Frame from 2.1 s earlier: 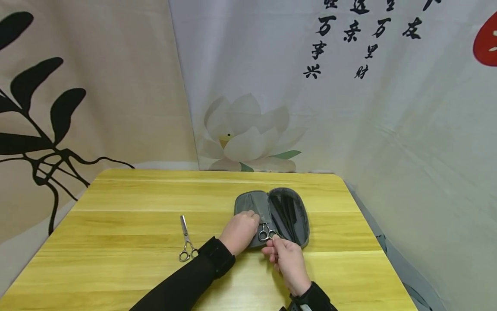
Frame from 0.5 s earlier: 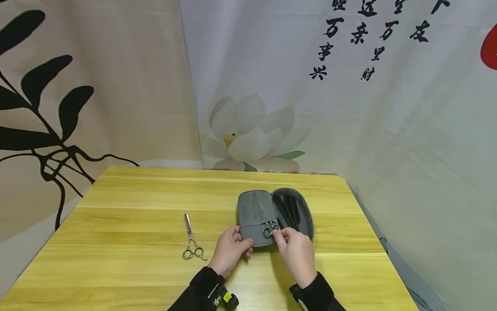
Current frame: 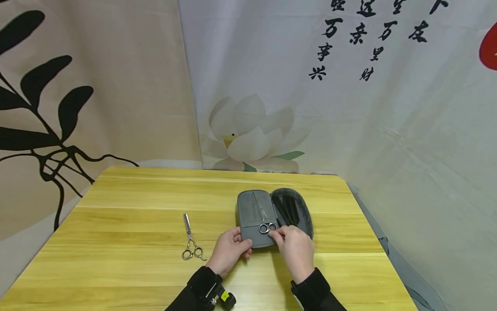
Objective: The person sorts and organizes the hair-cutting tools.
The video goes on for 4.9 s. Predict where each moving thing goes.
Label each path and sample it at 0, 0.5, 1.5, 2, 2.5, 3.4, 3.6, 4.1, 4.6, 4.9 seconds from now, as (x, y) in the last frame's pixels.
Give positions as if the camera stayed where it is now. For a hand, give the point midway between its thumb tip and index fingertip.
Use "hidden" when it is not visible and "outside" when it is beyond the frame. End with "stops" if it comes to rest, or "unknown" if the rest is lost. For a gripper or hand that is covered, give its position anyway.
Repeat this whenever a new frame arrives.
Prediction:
silver thinning scissors: (189, 237) (189, 237) (189, 237) (189, 237) (191, 237) (193, 240) (195, 237) (208, 223) (238, 231) (237, 230)
left hand: (248, 235) (248, 236) (240, 232) (232, 227) (190, 229) (190, 246) (192, 244) (209, 224) (238, 231) (236, 229)
right hand: (270, 234) (270, 238) (284, 229) (283, 230) (282, 231) (279, 231) (278, 231) (273, 234) (252, 249) (256, 247)

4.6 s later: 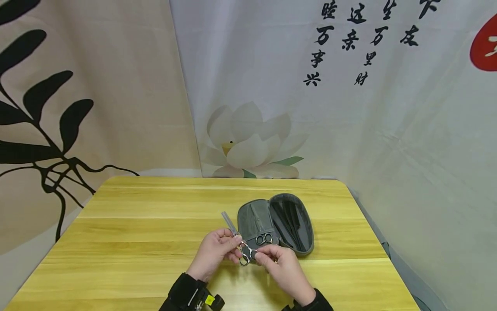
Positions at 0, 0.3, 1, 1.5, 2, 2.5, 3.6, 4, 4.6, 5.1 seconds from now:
grey zippered tool case: (275, 226) (275, 226) (275, 226) (275, 226) (275, 226) (275, 227) (244, 208) stops
silver thinning scissors: (237, 238) (236, 237) (250, 229) (251, 230) (247, 230) (247, 229) (253, 232) (255, 240) (251, 239) (249, 243)
left hand: (237, 238) (235, 235) (234, 233) (232, 233) (234, 233) (239, 238) (225, 234) stops
right hand: (252, 255) (255, 254) (267, 246) (267, 246) (265, 246) (266, 246) (273, 245) (277, 249) (271, 251) (262, 255)

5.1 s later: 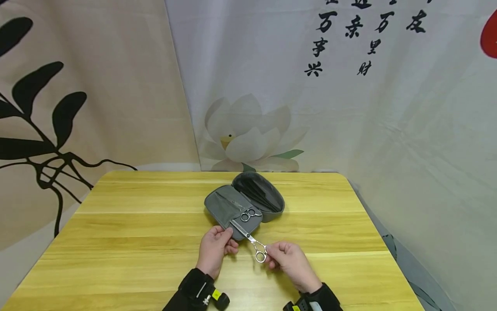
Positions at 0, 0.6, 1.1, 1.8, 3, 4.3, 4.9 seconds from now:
grey zippered tool case: (245, 204) (244, 204) (244, 204) (247, 206) (255, 214) stops
silver thinning scissors: (250, 238) (252, 239) (248, 242) (247, 232) (244, 234) (240, 234) (238, 232)
left hand: (228, 230) (229, 230) (228, 230) (233, 233) (240, 240) (234, 235) (233, 232)
right hand: (263, 250) (263, 257) (261, 260) (259, 247) (258, 247) (251, 249) (250, 246)

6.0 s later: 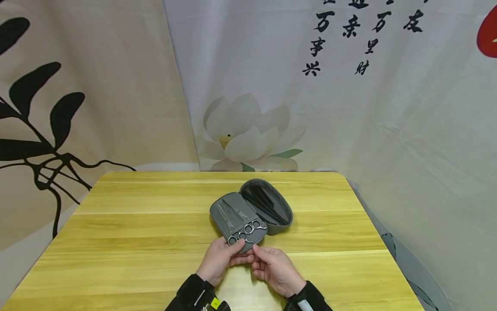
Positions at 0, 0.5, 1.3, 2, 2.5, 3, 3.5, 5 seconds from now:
grey zippered tool case: (251, 214) (251, 214) (247, 213) (249, 213) (258, 217) stops
silver cutting scissors: (245, 219) (245, 219) (245, 219) (245, 219) (250, 221) (255, 225) (259, 226) (255, 232)
silver thinning scissors: (231, 227) (230, 226) (220, 221) (224, 223) (233, 228) stops
left hand: (244, 240) (242, 239) (225, 231) (231, 236) (242, 241) stops
right hand: (248, 250) (247, 250) (256, 240) (256, 239) (264, 234) (267, 242) (277, 233) (264, 249)

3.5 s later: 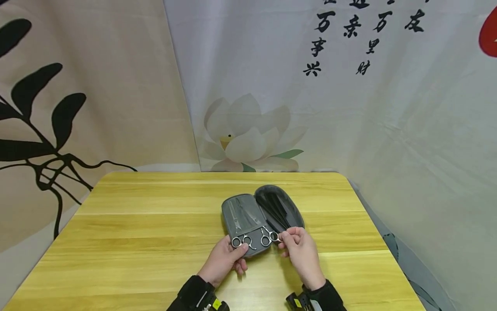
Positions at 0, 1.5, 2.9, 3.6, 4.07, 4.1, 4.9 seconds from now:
silver cutting scissors: (260, 226) (255, 232) (250, 228) (252, 229) (246, 224) stops
silver thinning scissors: (238, 229) (237, 228) (237, 230) (238, 230) (236, 228) (236, 228) (229, 221)
left hand: (245, 244) (245, 244) (246, 244) (246, 246) (244, 243) (243, 242) (226, 230)
right hand: (278, 234) (265, 250) (259, 243) (259, 241) (291, 223) (293, 223) (287, 234)

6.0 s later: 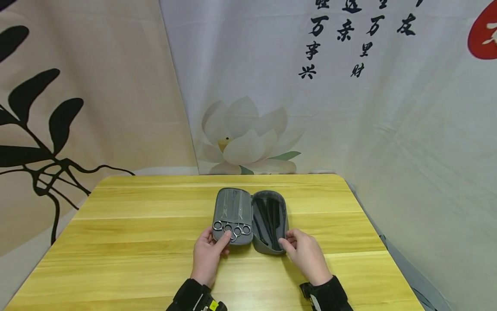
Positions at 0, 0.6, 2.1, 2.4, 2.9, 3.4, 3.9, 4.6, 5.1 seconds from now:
grey zippered tool case: (251, 220) (246, 220) (247, 229) (249, 230) (248, 231) (246, 239) (247, 243) stops
left hand: (224, 228) (222, 226) (256, 256) (236, 232) (230, 232) stops
right hand: (279, 238) (272, 241) (265, 257) (263, 253) (260, 242) (258, 253) (259, 260) (260, 257) (264, 240)

